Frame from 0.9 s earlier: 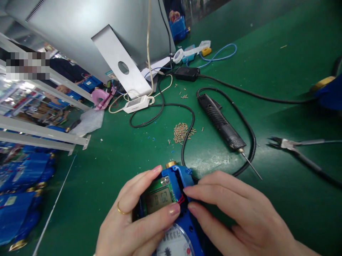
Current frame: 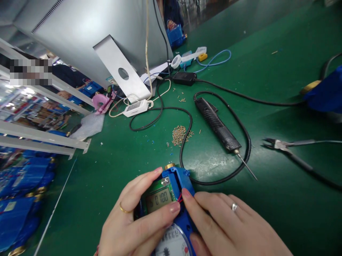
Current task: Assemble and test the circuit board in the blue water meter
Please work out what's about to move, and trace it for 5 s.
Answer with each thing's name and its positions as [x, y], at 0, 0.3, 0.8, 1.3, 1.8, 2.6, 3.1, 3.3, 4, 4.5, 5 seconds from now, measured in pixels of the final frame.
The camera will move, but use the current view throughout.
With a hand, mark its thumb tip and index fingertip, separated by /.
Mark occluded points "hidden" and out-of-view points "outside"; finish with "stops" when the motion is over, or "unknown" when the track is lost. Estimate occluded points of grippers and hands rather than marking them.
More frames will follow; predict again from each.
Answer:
blue water meter with LCD circuit board: [169, 222] [169, 223] [168, 223] [172, 228] [174, 224] [172, 236] [174, 231] [171, 229] [172, 231] [174, 237] [170, 236]
left hand: [160, 207]/[178, 203] [155, 209]/[178, 208] [158, 210]/[179, 210] [165, 206]/[181, 201] [169, 207]/[185, 200] [165, 207]/[155, 170] [153, 216]/[149, 177] [159, 215]/[152, 177] [160, 212]/[152, 177] [172, 206]/[156, 174] [167, 226]/[149, 174]

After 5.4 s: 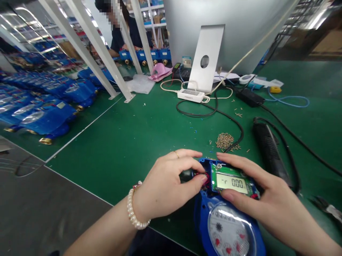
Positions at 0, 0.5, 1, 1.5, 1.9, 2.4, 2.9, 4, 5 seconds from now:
blue water meter with LCD circuit board: [227, 210] [229, 212] [229, 214] [231, 215] [231, 216] [232, 218] [231, 217] [229, 216] [231, 213]
left hand: [202, 176]/[204, 174] [195, 182]/[205, 175] [200, 177]/[193, 182] [203, 171]/[192, 180] [192, 177]/[201, 182] [191, 176]/[200, 179] [196, 179]/[192, 182] [192, 172]/[200, 175] [185, 190]/[197, 188]
right hand: [221, 188]/[218, 159] [223, 189]/[219, 159] [223, 198]/[219, 160] [225, 198]/[219, 161] [226, 196]/[221, 161] [225, 195]/[221, 161] [224, 198]/[221, 161] [224, 197]/[221, 162] [224, 203]/[222, 162]

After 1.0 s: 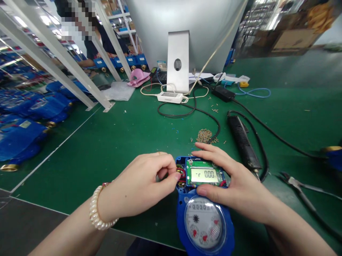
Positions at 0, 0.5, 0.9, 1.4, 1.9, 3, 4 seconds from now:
left hand: [177, 174]/[171, 180] [178, 168]/[169, 178] [167, 176]/[175, 179] [167, 175]/[176, 176] [173, 177]/[169, 181] [165, 171]/[172, 172] [163, 190]/[177, 186]

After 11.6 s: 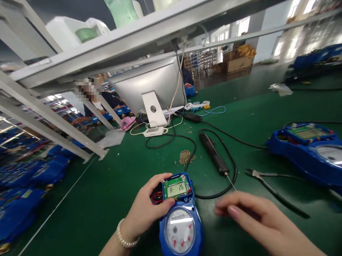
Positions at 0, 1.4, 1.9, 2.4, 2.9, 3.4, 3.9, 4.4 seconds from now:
blue water meter with LCD circuit board: [179, 212] [178, 209] [180, 188] [186, 197] stops
black corded electric screwdriver: [214, 153] [214, 153] [214, 153] [214, 153] [216, 154] [239, 131] [213, 123] [209, 128]
left hand: [173, 198]/[171, 176] [180, 203]/[174, 177] unknown
right hand: [221, 200]/[211, 202] [187, 192]/[183, 175] [188, 205]/[178, 181] [195, 206]/[183, 179] [201, 147]/[204, 136] [229, 118]/[220, 117] [194, 117]/[196, 116] [190, 123]/[193, 119]

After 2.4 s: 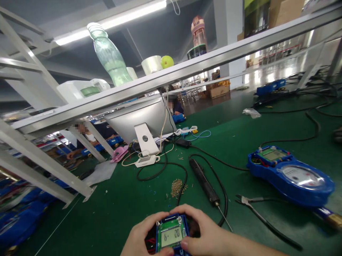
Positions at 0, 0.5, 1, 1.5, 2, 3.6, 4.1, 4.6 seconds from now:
blue water meter with LCD circuit board: [173, 241] [174, 245] [174, 242] [174, 241] [174, 241] [174, 245] outside outside
black corded electric screwdriver: [204, 181] [205, 181] [217, 158] [193, 154] [190, 159] [201, 156] [194, 166] [185, 179]
right hand: [182, 253]/[171, 217] [188, 176]/[191, 163] [203, 149]/[199, 147] [174, 151]/[177, 149] [172, 156]/[174, 152] [181, 147]/[174, 145] unknown

